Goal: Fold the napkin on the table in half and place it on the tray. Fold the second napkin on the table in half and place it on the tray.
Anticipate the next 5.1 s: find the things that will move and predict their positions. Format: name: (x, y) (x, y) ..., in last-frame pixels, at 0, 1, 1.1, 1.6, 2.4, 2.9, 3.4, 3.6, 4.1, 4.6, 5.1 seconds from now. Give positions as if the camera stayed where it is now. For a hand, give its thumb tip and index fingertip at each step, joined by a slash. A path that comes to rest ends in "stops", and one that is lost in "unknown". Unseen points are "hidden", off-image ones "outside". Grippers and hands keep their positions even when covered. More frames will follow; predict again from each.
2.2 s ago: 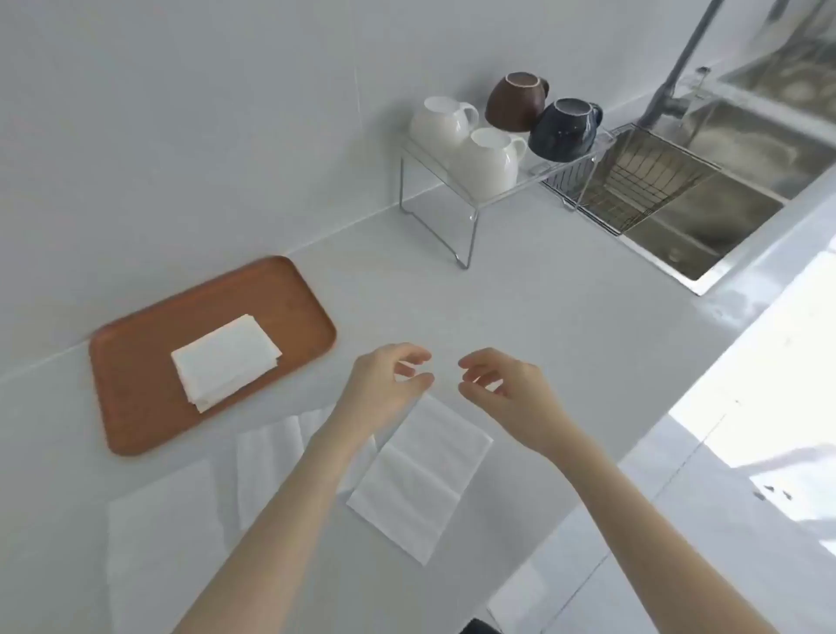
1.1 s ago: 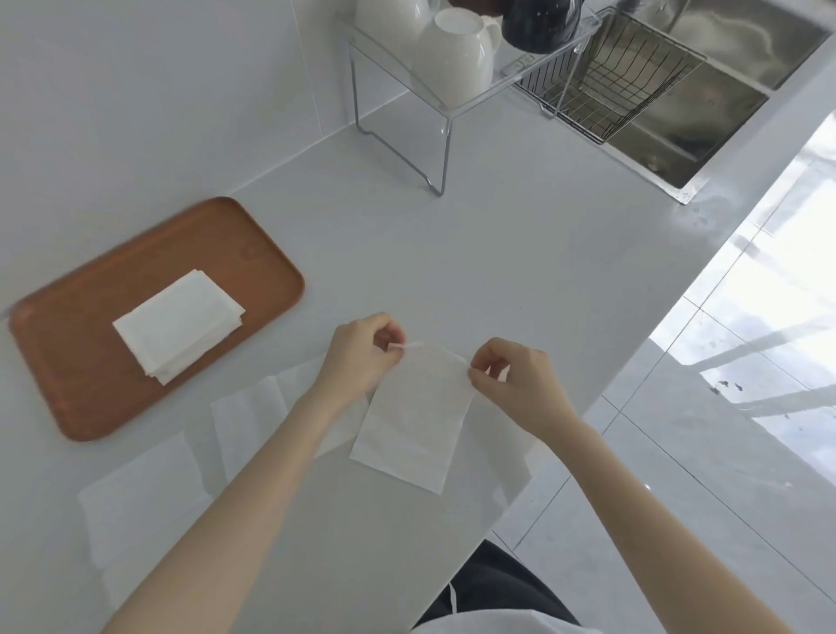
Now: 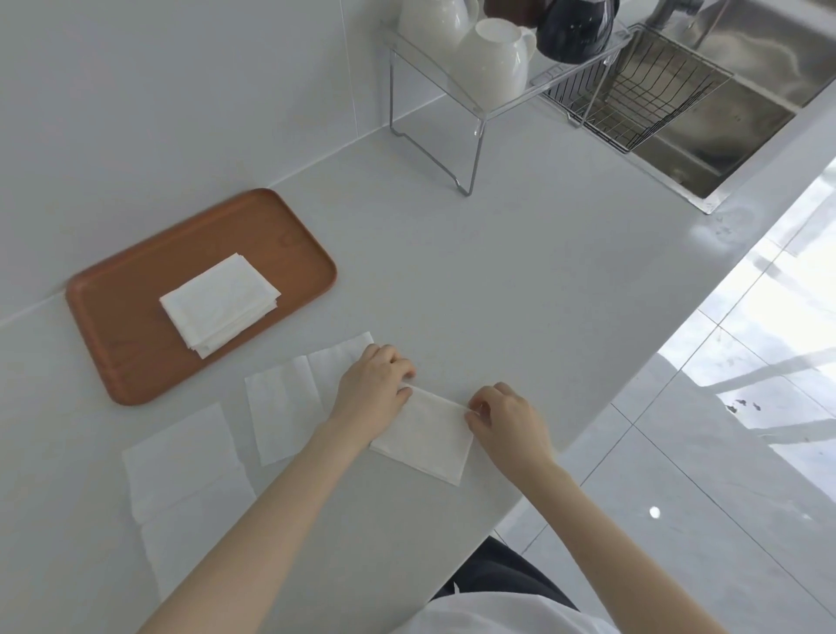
white paper napkin: (427, 434) (271, 329) (247, 321) (213, 295) (228, 299) stops
white paper napkin: (308, 395) (308, 395) (308, 395) (308, 395) (308, 395) (308, 395) (322, 402) (323, 405) (309, 382) (351, 376) (359, 380)
left hand: (411, 380)/(412, 366) (201, 331)/(194, 328) (166, 321)/(158, 317) (143, 291)/(135, 284) (173, 308)/(162, 294) (246, 379)/(236, 376) (261, 440)/(248, 456) (252, 444)/(252, 453) (246, 404)/(245, 401) (336, 413)/(342, 396) (341, 405)/(339, 399)
right hand: (476, 408)/(474, 408) (296, 282)/(288, 281) (264, 266)/(255, 265) (219, 246)/(206, 244) (243, 257)/(237, 251) (264, 318)/(260, 324) (247, 373)/(243, 372) (248, 371)/(250, 373) (274, 329)/(272, 331) (371, 348)/(369, 350) (369, 336)/(367, 345)

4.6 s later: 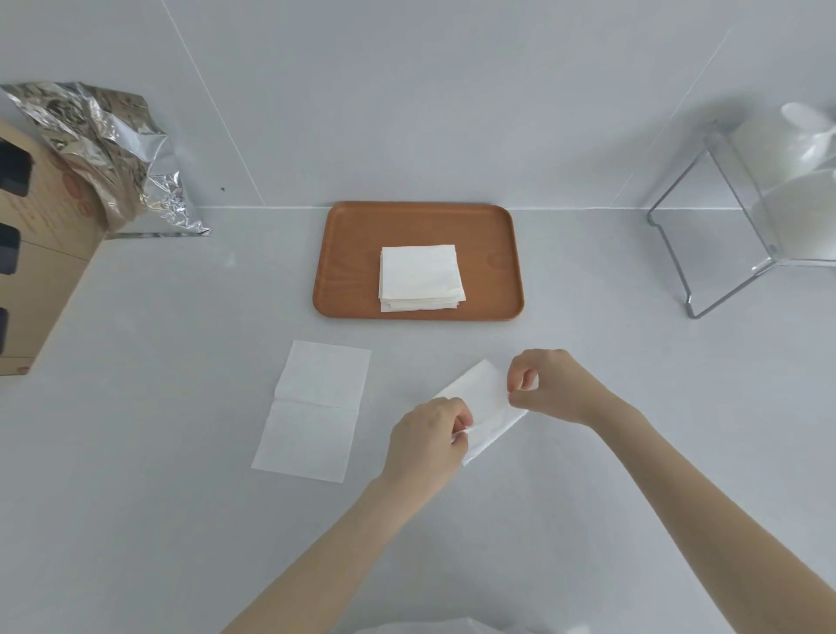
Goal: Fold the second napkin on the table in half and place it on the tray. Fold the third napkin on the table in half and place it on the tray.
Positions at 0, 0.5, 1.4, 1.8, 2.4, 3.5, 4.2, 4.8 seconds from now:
white paper napkin: (483, 408) (484, 415) (454, 355) (424, 283) (421, 277) stops
white paper napkin: (313, 408) (313, 408) (313, 408) (313, 408) (313, 408) (313, 408) (311, 410) (304, 438)
left hand: (454, 429)/(467, 419) (458, 424)/(458, 418) (415, 340)/(413, 343) (393, 255)/(392, 253) (392, 250)/(389, 247) (302, 343)/(308, 332) (292, 355)/(294, 353) (260, 451)/(273, 445)
right hand: (516, 397)/(514, 399) (519, 385)/(510, 391) (481, 324)/(480, 326) (462, 255)/(460, 255) (452, 252)/(448, 248) (370, 342)/(368, 342) (358, 351)/(355, 354) (333, 454)/(333, 455)

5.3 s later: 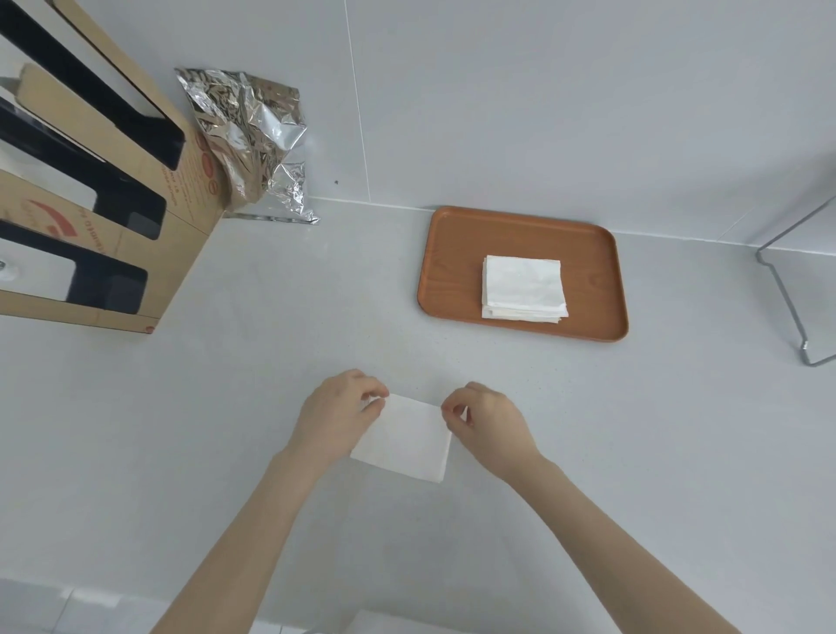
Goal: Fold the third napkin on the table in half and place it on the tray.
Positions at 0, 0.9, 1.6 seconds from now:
white paper napkin: (405, 438) (464, 353) (530, 281)
left hand: (377, 398)/(386, 393) (431, 327)/(435, 324) (502, 249)/(504, 247)
right hand: (450, 408)/(444, 412) (507, 346)/(508, 346) (566, 257)/(560, 253)

